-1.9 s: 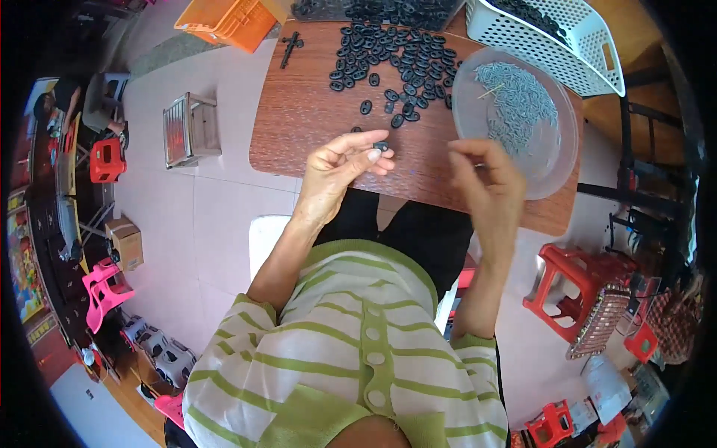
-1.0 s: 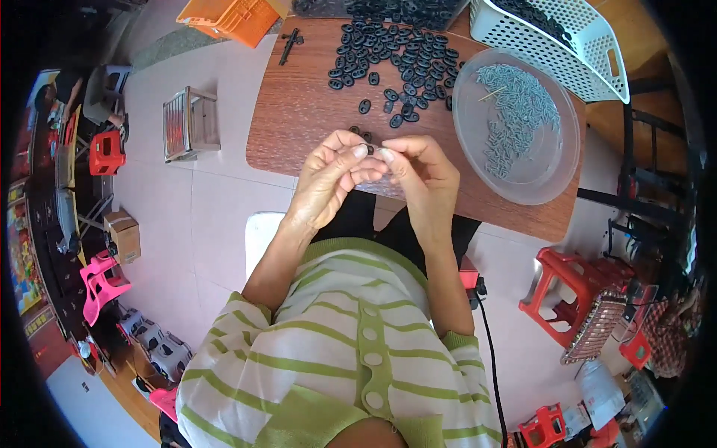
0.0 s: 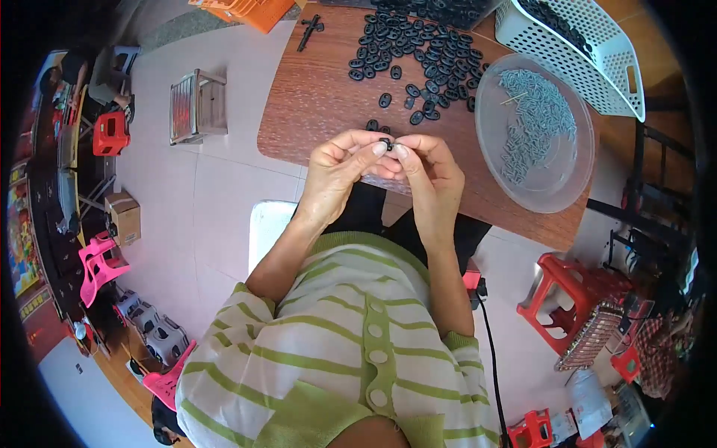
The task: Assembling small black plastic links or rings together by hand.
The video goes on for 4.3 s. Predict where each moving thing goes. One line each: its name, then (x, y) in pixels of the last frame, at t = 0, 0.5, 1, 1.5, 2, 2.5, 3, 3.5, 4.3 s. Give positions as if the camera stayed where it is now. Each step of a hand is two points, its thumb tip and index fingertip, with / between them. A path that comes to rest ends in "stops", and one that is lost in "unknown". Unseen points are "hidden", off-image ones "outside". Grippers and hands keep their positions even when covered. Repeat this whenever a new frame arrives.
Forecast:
small black plastic insert: (385, 143) (386, 144) (386, 150) (386, 142) (371, 134) (369, 131) (380, 130) (380, 132) (385, 135)
black oval plastic shell: (384, 100) (384, 100) (384, 100) (384, 100) (387, 99) (390, 103) (403, 129) (395, 131) (393, 135)
left hand: (376, 145)/(388, 139) (379, 149)/(388, 140) (380, 155)/(388, 147) (377, 148)/(386, 141) (364, 139)/(373, 132) (361, 136)/(371, 130) (372, 137)/(379, 128) (374, 137)/(379, 129) (382, 141)/(388, 129)
right hand: (402, 151)/(401, 145) (399, 153)/(404, 147) (397, 156)/(400, 153) (400, 150)/(401, 144) (383, 105)/(397, 97) (396, 111)/(401, 108) (414, 135)/(407, 127) (403, 138)/(398, 128) (399, 143)/(395, 133)

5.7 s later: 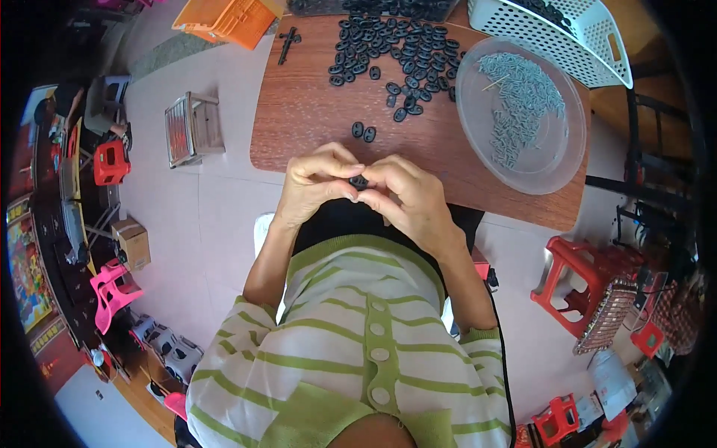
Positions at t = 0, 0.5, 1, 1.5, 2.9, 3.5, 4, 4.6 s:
small black plastic insert: (356, 181) (385, 144) hidden hidden hidden hidden hidden hidden
black oval plastic shell: (360, 181) (388, 144) hidden hidden hidden hidden hidden hidden
small black plastic insert: (391, 101) (391, 101) hidden hidden (396, 165) (397, 152) (387, 144) (384, 156)
tiny metal spring: hidden hidden hidden hidden hidden (413, 159) (401, 149) (391, 159)
left hand: (355, 195)/(357, 170) (379, 152)/(387, 136) (391, 109)/(385, 102) (380, 108)/(376, 99) (395, 168)/(401, 158) (397, 157)/(402, 153) (380, 147)/(396, 144) (377, 159)/(389, 161)
right hand: (362, 199)/(367, 179) (393, 152)/(397, 144) (559, 17)/(571, 15) (552, 151)/(555, 149) (537, 147)/(541, 146) (416, 166)/(425, 156) (415, 152)/(414, 144) (404, 159)/(401, 154)

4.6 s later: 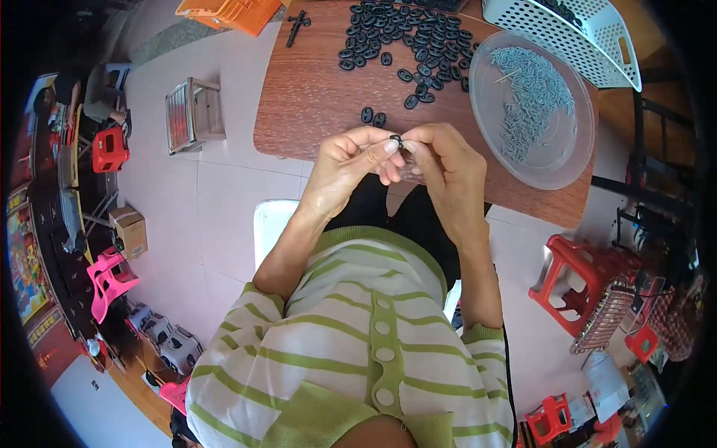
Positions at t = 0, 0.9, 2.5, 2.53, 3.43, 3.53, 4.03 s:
small black plastic insert: (395, 140) (356, 130) (383, 125) (383, 125) (387, 128) stops
black oval plastic shell: (379, 120) (379, 120) (397, 121) (396, 121) (396, 127) stops
tiny metal spring: (402, 143) (364, 133) hidden hidden hidden hidden hidden
left hand: (388, 143)/(400, 146) (353, 134)/(363, 135) (379, 129)/(387, 128) (379, 129)/(387, 128) (384, 136)/(394, 127) (385, 139)/(396, 130) (386, 136)/(400, 123)
right hand: (415, 144)/(413, 139) (380, 131)/(388, 117) (409, 130)/(407, 117) (408, 131)/(407, 118) (404, 136)/(403, 131) (404, 140)/(403, 136) (410, 137)/(406, 127)

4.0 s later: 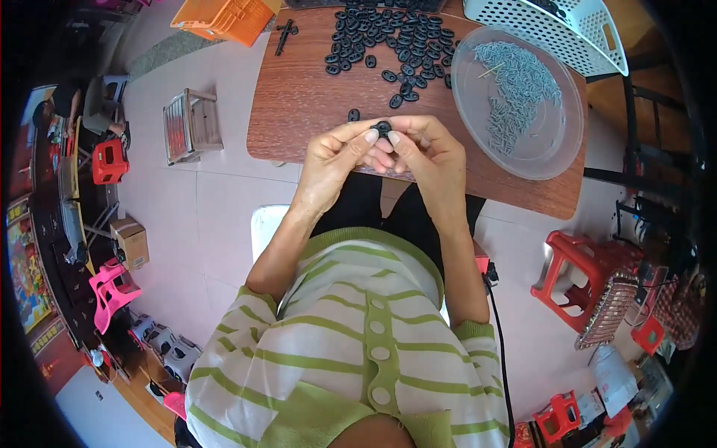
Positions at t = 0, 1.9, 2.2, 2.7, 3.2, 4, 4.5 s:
small black plastic insert: (376, 129) (375, 138) (375, 141) (373, 145) stops
black oval plastic shell: (383, 128) (379, 138) (377, 141) (375, 145) stops
left hand: (371, 136)/(386, 124) (364, 143)/(371, 126) (366, 147)/(375, 127) (364, 150)/(372, 130) (364, 154)/(369, 128) (364, 158)/(372, 137) (364, 156)/(369, 138)
right hand: (395, 136)/(390, 126) (373, 156)/(381, 138) (373, 158)/(382, 140) (372, 160)/(379, 144) (383, 151)/(377, 145) (382, 156)/(377, 149) (376, 163)/(379, 147)

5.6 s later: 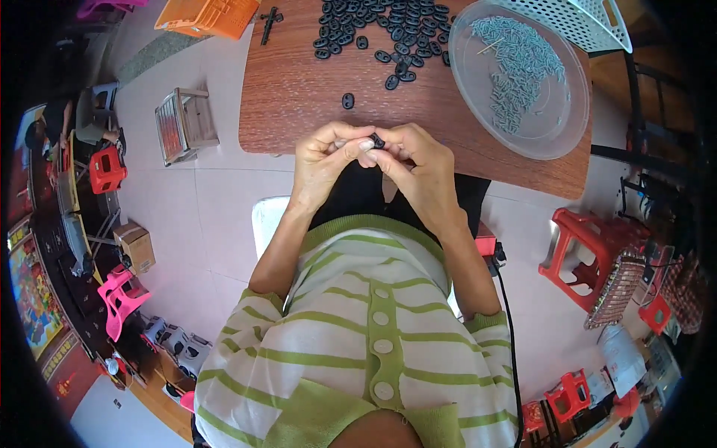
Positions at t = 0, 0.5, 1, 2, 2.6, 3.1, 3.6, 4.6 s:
small black plastic insert: (376, 140) (380, 136) (381, 137) outside hidden hidden hidden hidden
black oval plastic shell: (378, 140) (382, 136) (382, 137) outside hidden hidden hidden hidden
small black plastic insert: hidden hidden hidden hidden hidden (377, 63) (393, 117) hidden
left hand: (363, 143)/(368, 130) (366, 144)/(373, 125) (371, 145)/(380, 123) (381, 65)/(381, 53) (394, 67)/(390, 53) (377, 72)/(371, 67) (390, 120)/(388, 110) (467, 90)/(475, 75)
right hand: (374, 155)/(379, 136) (381, 153)/(384, 134) (383, 155)/(387, 138) (582, 1)/outside (557, 94)/(559, 88) (544, 107)/(547, 104) (541, 100)/(543, 93) (509, 89)/(510, 74)

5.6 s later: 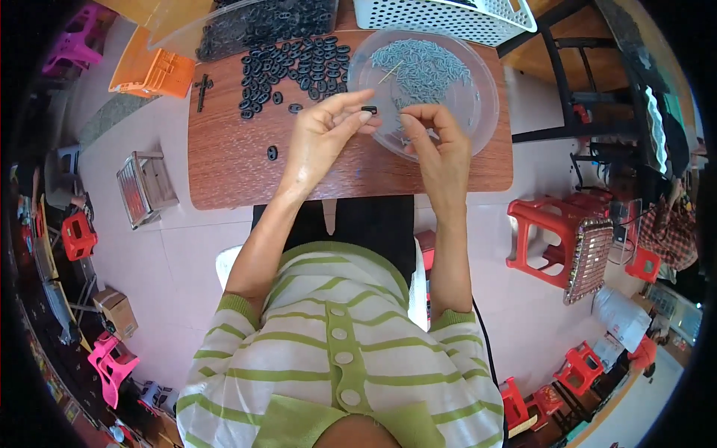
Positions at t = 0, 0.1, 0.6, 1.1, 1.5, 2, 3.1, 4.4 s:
small black plastic insert: (369, 110) (357, 115) (299, 141) (283, 155) (288, 160) (296, 167) (293, 166) (283, 163)
black oval plastic shell: (305, 129) (305, 129) (305, 129) (305, 129) (305, 129) (305, 129) (306, 127) (293, 157)
tiny metal spring: (400, 113) (386, 118) (314, 139) (293, 155) (295, 161) (300, 166) (300, 166) hidden
left hand: (366, 114)/(374, 105) (354, 119)/(361, 108) (288, 144)/(295, 132) (280, 161)/(286, 153) (283, 165)/(291, 158) (291, 174)/(298, 162) (288, 171)/(295, 162) (278, 168)/(285, 159)
right hand: (406, 120)/(406, 115) (395, 124)/(395, 121) (325, 144)/(326, 138) (306, 154)/(304, 149) (305, 160)/(301, 155) (307, 170)/(304, 164) (308, 136)/(317, 122) (304, 160)/(301, 150)

